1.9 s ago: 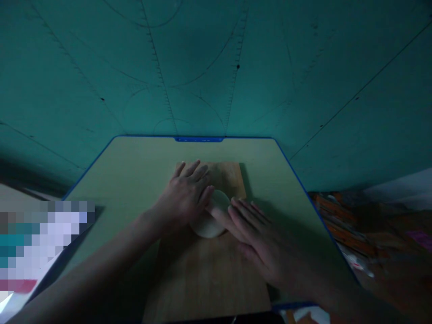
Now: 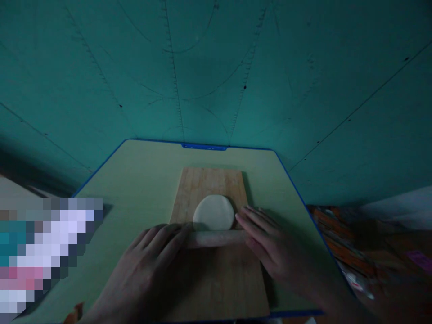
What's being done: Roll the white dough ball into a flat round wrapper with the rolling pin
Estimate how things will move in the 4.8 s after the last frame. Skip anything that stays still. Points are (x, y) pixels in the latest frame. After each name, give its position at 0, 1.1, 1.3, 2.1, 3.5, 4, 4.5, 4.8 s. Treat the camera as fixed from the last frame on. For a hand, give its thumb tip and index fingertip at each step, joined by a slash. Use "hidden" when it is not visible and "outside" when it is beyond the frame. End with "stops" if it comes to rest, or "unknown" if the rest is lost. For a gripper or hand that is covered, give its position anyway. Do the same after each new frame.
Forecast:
wooden rolling pin: (215, 238) (219, 218) (215, 199) (211, 190) (218, 248) (224, 253) (223, 255) (218, 207)
left hand: (175, 253)/(190, 232) (202, 214)/(195, 191) (200, 174)/(193, 173) (195, 163)/(192, 168) (174, 246)/(194, 231) (179, 256)/(196, 242) (176, 254)/(194, 241) (193, 213)/(196, 207)
right hand: (251, 236)/(233, 217) (243, 194)/(233, 184) (240, 180)/(233, 173) (238, 172)/(230, 168) (217, 191)/(208, 190) (218, 203)/(205, 195) (223, 208)/(213, 192) (242, 188)/(230, 186)

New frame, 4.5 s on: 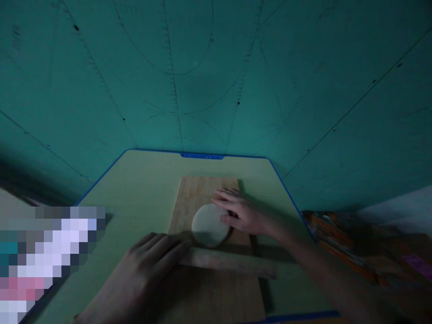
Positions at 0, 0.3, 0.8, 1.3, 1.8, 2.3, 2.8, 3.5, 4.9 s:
wooden rolling pin: (221, 261) (217, 215) (215, 226) (211, 226) (210, 223) (212, 221) (210, 220) (214, 235) (213, 246)
left hand: (177, 261)/(194, 248) (193, 221)/(195, 215) (199, 240)/(200, 211) (194, 249)/(190, 217) (202, 259)/(190, 220) (201, 258)/(194, 223) (189, 261)/(202, 230) (209, 301)/(223, 270) (233, 305)/(247, 282)
right hand: (221, 215)/(211, 199) (239, 195)/(228, 193) (226, 223)/(225, 199) (223, 225)/(222, 200) (224, 218)/(221, 198) (224, 207)/(221, 195) (225, 196)/(220, 186) (213, 204)/(203, 193) (182, 217)/(176, 201)

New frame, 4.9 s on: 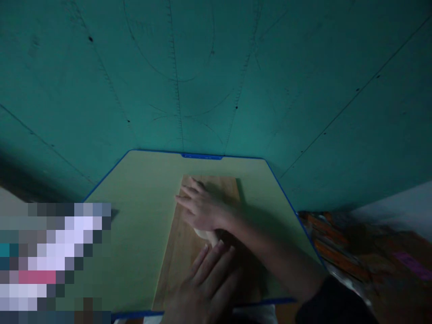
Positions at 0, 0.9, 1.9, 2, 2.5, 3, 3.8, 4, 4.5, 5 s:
wooden rolling pin: (212, 238) (212, 217) (216, 222) (209, 225) (217, 221) (217, 215) (213, 217) (213, 211) (212, 216) (213, 215)
left hand: (231, 288)/(243, 268) (220, 185)/(220, 184) (213, 194)/(217, 184) (205, 200)/(211, 185) (208, 201)/(214, 185) (210, 202)/(213, 187) (209, 214)/(207, 191) (211, 211)/(206, 190) (213, 221)/(204, 195) (215, 233)/(202, 199)
right hand: (183, 211)/(177, 197) (205, 258)/(207, 218) (220, 251)/(223, 217) (213, 260)/(214, 222) (221, 232)/(225, 204) (219, 214)/(225, 193) (217, 211)/(220, 194) (218, 208)/(222, 190) (216, 205)/(219, 188) (216, 200)/(219, 184)

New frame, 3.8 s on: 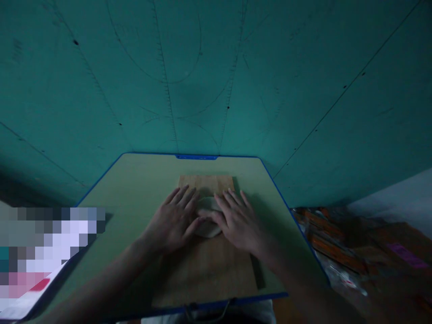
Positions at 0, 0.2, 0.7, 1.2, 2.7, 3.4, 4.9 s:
wooden rolling pin: (207, 214) (208, 208) (207, 213) (207, 212) (205, 209) (205, 218) (203, 226)
left hand: (203, 212)/(201, 189) (205, 209)/(201, 188) (207, 218)/(199, 193) (209, 229)/(197, 197) (205, 241)/(192, 209) (194, 255)/(196, 221) (197, 282)/(203, 255)
right hand: (211, 209)/(215, 192) (212, 205)/(217, 187) (210, 202)/(214, 186) (210, 197)/(214, 182) (212, 190)/(214, 176) (210, 190)/(206, 176) (202, 192)/(192, 178)

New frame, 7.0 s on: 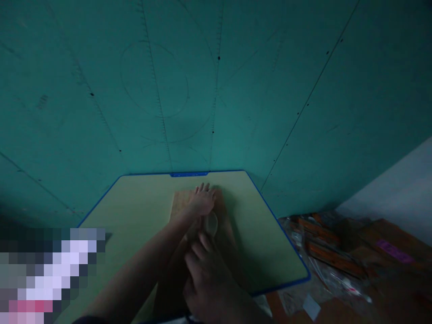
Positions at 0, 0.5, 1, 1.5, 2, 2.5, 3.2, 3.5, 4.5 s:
wooden rolling pin: (202, 228) (202, 231) (199, 231) (205, 230) (200, 233) (211, 233) (210, 219) (203, 219) (195, 233)
left hand: (212, 197)/(214, 192) (205, 197)/(207, 189) (203, 199)/(206, 192) (199, 203)/(203, 198) (197, 205)/(202, 196) (200, 207)/(203, 198) (194, 202)/(196, 198) (188, 213)/(187, 207) (183, 262)/(184, 241)
right hand: (188, 276)/(181, 255) (181, 287)/(175, 270) (187, 286)/(179, 266) (210, 268)/(195, 236) (212, 257)/(208, 227) (213, 251)/(218, 224) (225, 220)/(225, 213) (218, 219)/(219, 210) (201, 198)/(198, 198)

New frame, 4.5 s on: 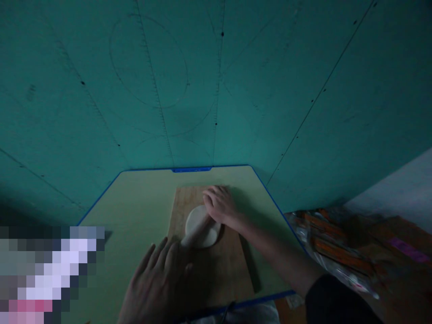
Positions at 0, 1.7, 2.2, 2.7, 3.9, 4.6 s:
wooden rolling pin: (197, 231) (224, 246) (223, 247) (214, 246) (202, 229) (207, 228)
right hand: (203, 194)/(201, 195) (215, 207)/(208, 198) (216, 207)/(208, 198) (218, 203)/(215, 205) (217, 223)/(213, 207) (218, 215)/(216, 202)

